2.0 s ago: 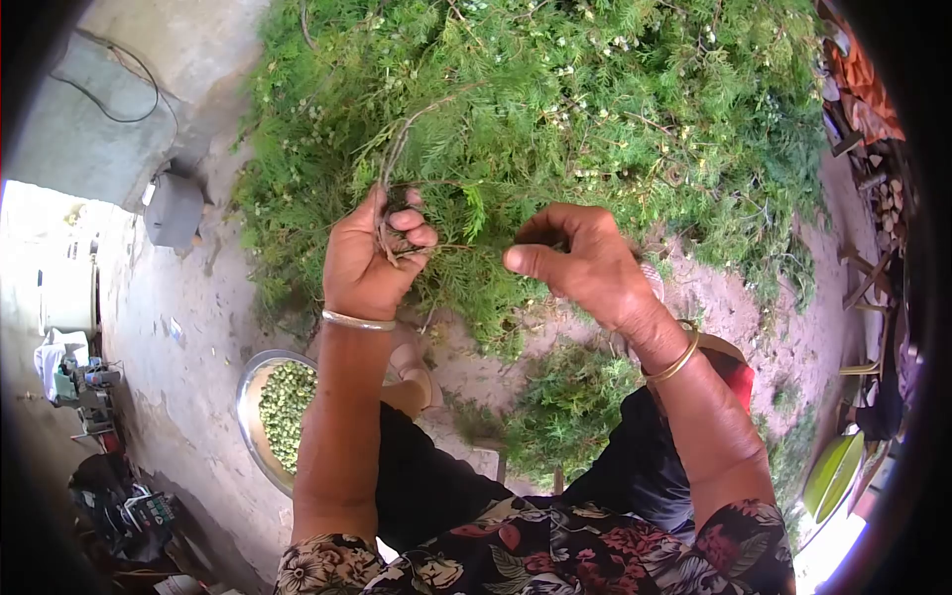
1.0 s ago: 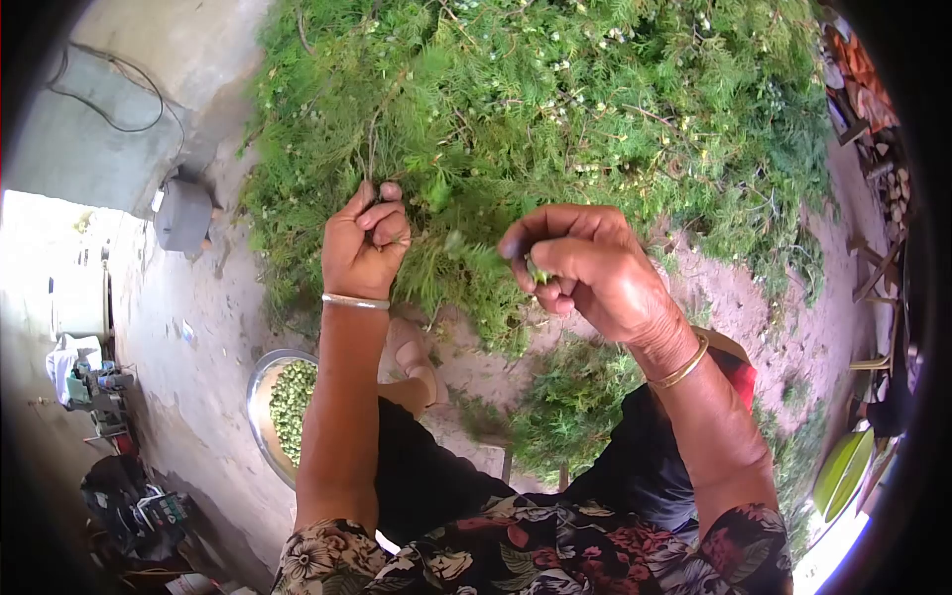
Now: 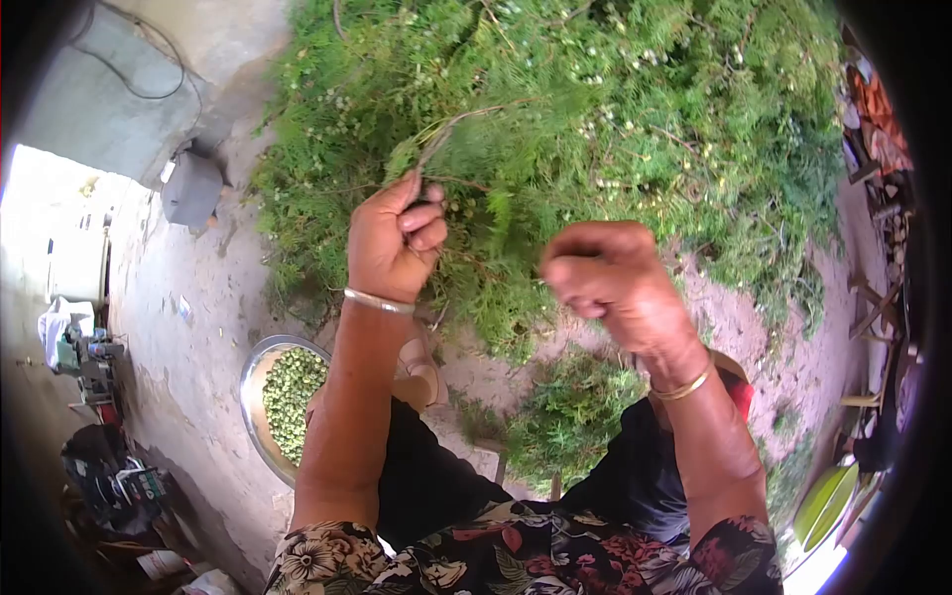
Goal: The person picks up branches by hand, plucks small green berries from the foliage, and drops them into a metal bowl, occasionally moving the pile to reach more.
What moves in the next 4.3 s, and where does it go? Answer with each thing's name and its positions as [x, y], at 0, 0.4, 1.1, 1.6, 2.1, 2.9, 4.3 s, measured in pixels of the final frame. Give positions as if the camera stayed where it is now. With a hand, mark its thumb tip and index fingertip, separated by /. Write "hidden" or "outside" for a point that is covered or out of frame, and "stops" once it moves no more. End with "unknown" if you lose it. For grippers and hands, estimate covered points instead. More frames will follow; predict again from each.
forked cypress branch: [439, 152] [406, 155] [367, 155] [395, 163] [458, 201] [550, 234] [555, 310]
handful of small green berries: [597, 260] [621, 244] hidden hidden hidden hidden hidden
left hand: [406, 172]/[415, 177] [399, 185]/[396, 164] [429, 193]/[423, 172] [434, 222]/[426, 202] [469, 276]/[484, 250] [447, 323]/[469, 311] [459, 320]/[480, 284]
right hand: [554, 263]/[555, 277] [628, 214]/[607, 215] [323, 455]/[326, 415] [318, 436]/[316, 398] [608, 240]/[657, 206] [746, 198]/[735, 185] [736, 287]/[734, 286]

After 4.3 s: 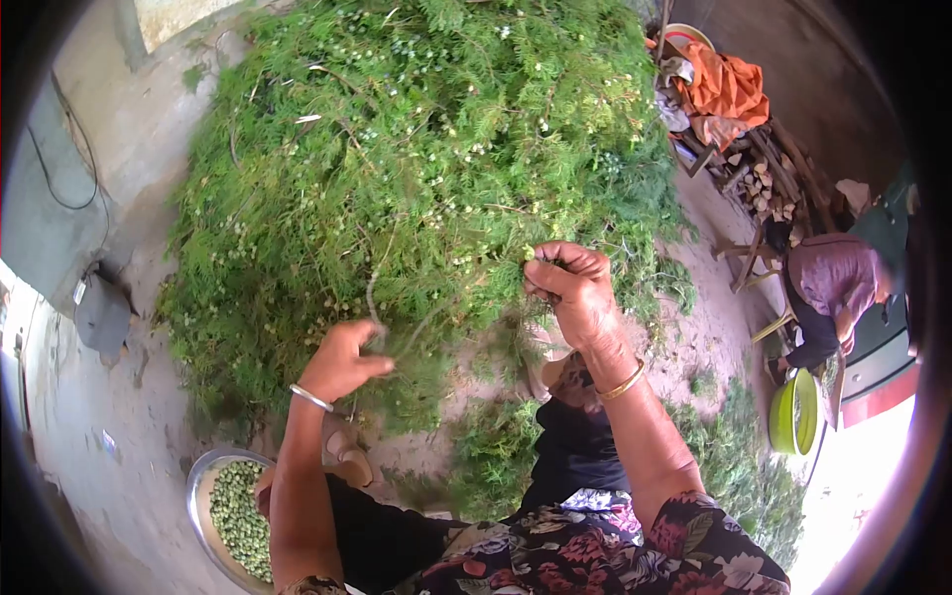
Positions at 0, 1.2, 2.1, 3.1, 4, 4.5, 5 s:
forked cypress branch: [431, 315] [475, 382] [782, 506] hidden hidden hidden hidden
small cypress sprig with berries: hidden hidden hidden [440, 466] [452, 408] [415, 348] [409, 325]
left hand: [375, 361]/[383, 334] [355, 312]/[351, 311] [315, 316]/[312, 314] [434, 440]/[427, 418] [440, 399]/[438, 393] [403, 339]/[430, 333] [408, 331]/[411, 312]
right hand: [531, 265]/[530, 265] [494, 372]/[490, 367] [795, 475]/[789, 481] [498, 295]/[500, 288] [494, 310]/[491, 302] [450, 333]/[431, 320] [438, 321]/[441, 315]

